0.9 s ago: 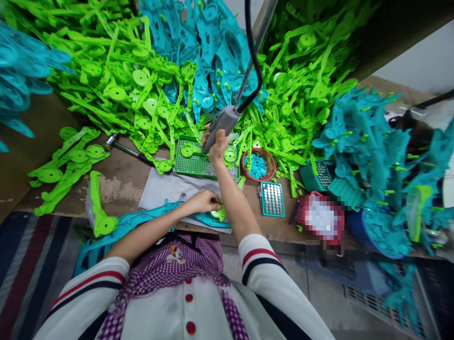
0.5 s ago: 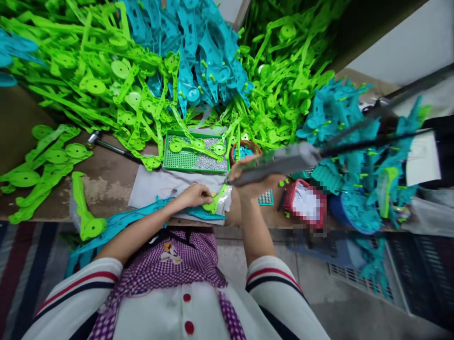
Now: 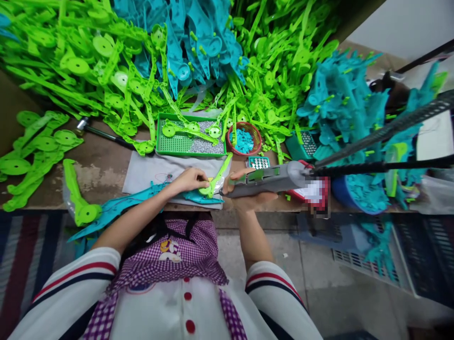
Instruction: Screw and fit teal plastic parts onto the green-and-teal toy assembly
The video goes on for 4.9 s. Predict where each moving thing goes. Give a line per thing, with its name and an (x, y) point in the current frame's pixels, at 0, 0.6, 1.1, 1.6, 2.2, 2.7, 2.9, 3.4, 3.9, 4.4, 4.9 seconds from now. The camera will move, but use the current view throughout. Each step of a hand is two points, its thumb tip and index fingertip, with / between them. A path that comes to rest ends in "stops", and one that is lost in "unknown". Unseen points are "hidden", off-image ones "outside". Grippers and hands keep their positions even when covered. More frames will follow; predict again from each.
grey electric screwdriver: (270, 179) (241, 178) (243, 181) (226, 145) (196, 118) (106, 52) stops
left hand: (208, 186)/(208, 185) (208, 185)/(206, 186) (207, 185)/(207, 187) (198, 181)/(206, 180) (162, 189)/(160, 190) (155, 204)/(158, 200) (153, 209)/(160, 205) (172, 189)/(177, 190) (160, 187)/(162, 188) (165, 190)/(172, 187) (161, 186)/(164, 184)
right hand: (268, 195)/(226, 170) (247, 193)/(216, 173) (241, 197)/(219, 184) (214, 160)/(202, 160) (181, 151)/(188, 131) (155, 223)/(158, 211) (164, 218)/(158, 213) (166, 217)/(156, 211) (164, 205)/(156, 198) (163, 220)/(155, 216) (168, 195)/(158, 189)

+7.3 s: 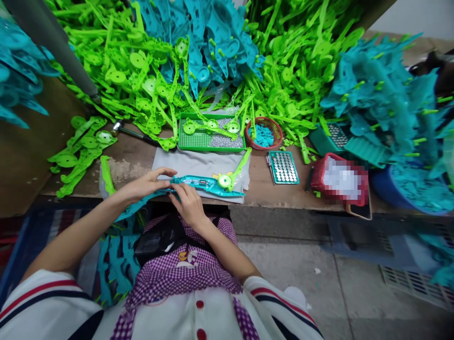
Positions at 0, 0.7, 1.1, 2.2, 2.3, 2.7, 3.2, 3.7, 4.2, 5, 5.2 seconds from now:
left hand: (171, 183)/(176, 176) (189, 182)/(198, 188) (193, 181)/(193, 182) (178, 181)/(182, 183) (176, 182)/(180, 183) (180, 185)/(184, 187) (185, 178)/(187, 179) (180, 180)/(181, 179) (191, 184)/(190, 182) (191, 182)/(191, 180) (193, 182)/(192, 178)
right hand: (171, 193)/(169, 186) (166, 197)/(166, 191) (180, 196)/(176, 189) (199, 177)/(190, 175) (194, 170)/(185, 172) (182, 167)/(172, 170) (189, 169)/(185, 167) (187, 180)/(188, 176) (182, 172)/(191, 165) (187, 172)/(191, 170) (189, 179)/(190, 181)

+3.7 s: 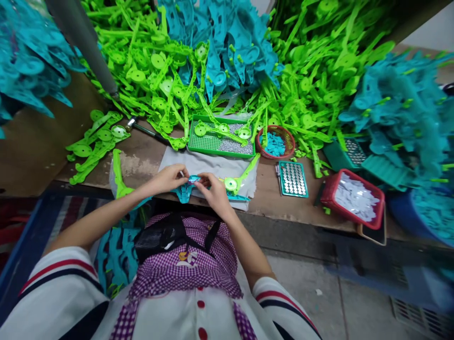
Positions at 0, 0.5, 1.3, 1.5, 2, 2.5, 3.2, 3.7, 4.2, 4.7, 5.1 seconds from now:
left hand: (187, 179)/(187, 179) (197, 185)/(196, 183) (197, 183)/(197, 181) (199, 183)/(198, 179) (198, 184)/(197, 186) (194, 181)/(194, 181) (189, 186)/(190, 185) (187, 186)/(191, 184) (185, 185)/(190, 184) (190, 181)/(189, 184) (192, 197)/(192, 188)
right hand: (194, 181)/(194, 177) (189, 172)/(199, 167) (194, 173)/(198, 171) (195, 179)/(196, 182) (194, 180)/(193, 179) (197, 174)/(197, 178) (192, 178)/(189, 179) (190, 177)/(189, 181) (191, 176)/(190, 181) (189, 181)/(190, 181) (190, 180)/(189, 180)

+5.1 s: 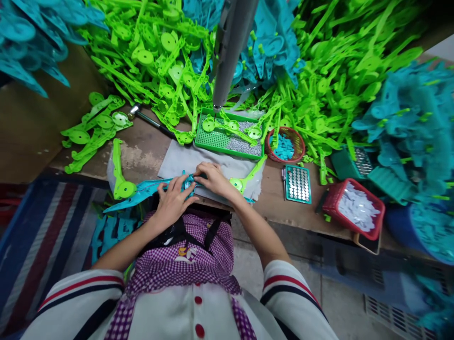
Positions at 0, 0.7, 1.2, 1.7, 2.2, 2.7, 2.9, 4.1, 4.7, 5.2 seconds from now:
right hand: (194, 178)/(193, 177) (210, 182)/(209, 180) (206, 192)/(205, 185) (204, 189)/(203, 178) (205, 185)/(203, 183) (204, 178)/(205, 182) (204, 177)/(206, 182) (210, 198)/(207, 186) (212, 200)/(209, 186) (208, 193)/(206, 183)

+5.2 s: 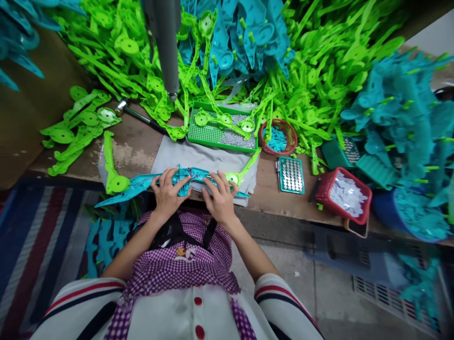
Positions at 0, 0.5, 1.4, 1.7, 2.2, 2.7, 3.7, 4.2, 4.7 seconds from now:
right hand: (204, 189)/(202, 179) (208, 185)/(204, 175) (206, 181)/(203, 178) (198, 177)/(198, 179) (200, 181)/(196, 177) (198, 174)/(194, 175) (200, 176)/(197, 175) (199, 176)/(196, 176) (219, 164)/(214, 158)

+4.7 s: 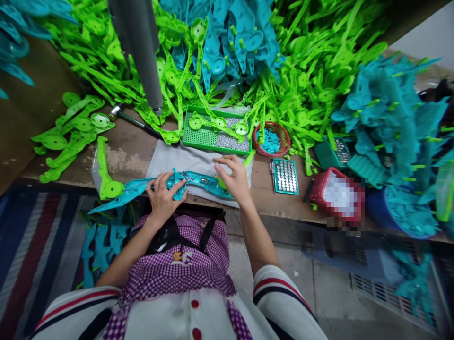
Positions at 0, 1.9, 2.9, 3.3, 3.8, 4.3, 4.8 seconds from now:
teal plastic cover shell: hidden (363, 121) (175, 171) (174, 175) stops
left hand: (185, 189)/(185, 181) (186, 189)/(186, 181) (188, 200)/(184, 185) (188, 199)/(183, 192) (186, 198)/(179, 199) stops
right hand: (214, 166)/(209, 160) (407, 170)/(404, 142) (188, 162)/(184, 161) (186, 165)/(183, 163) (186, 169)/(183, 169) (224, 192)/(214, 173) (224, 196)/(219, 182)

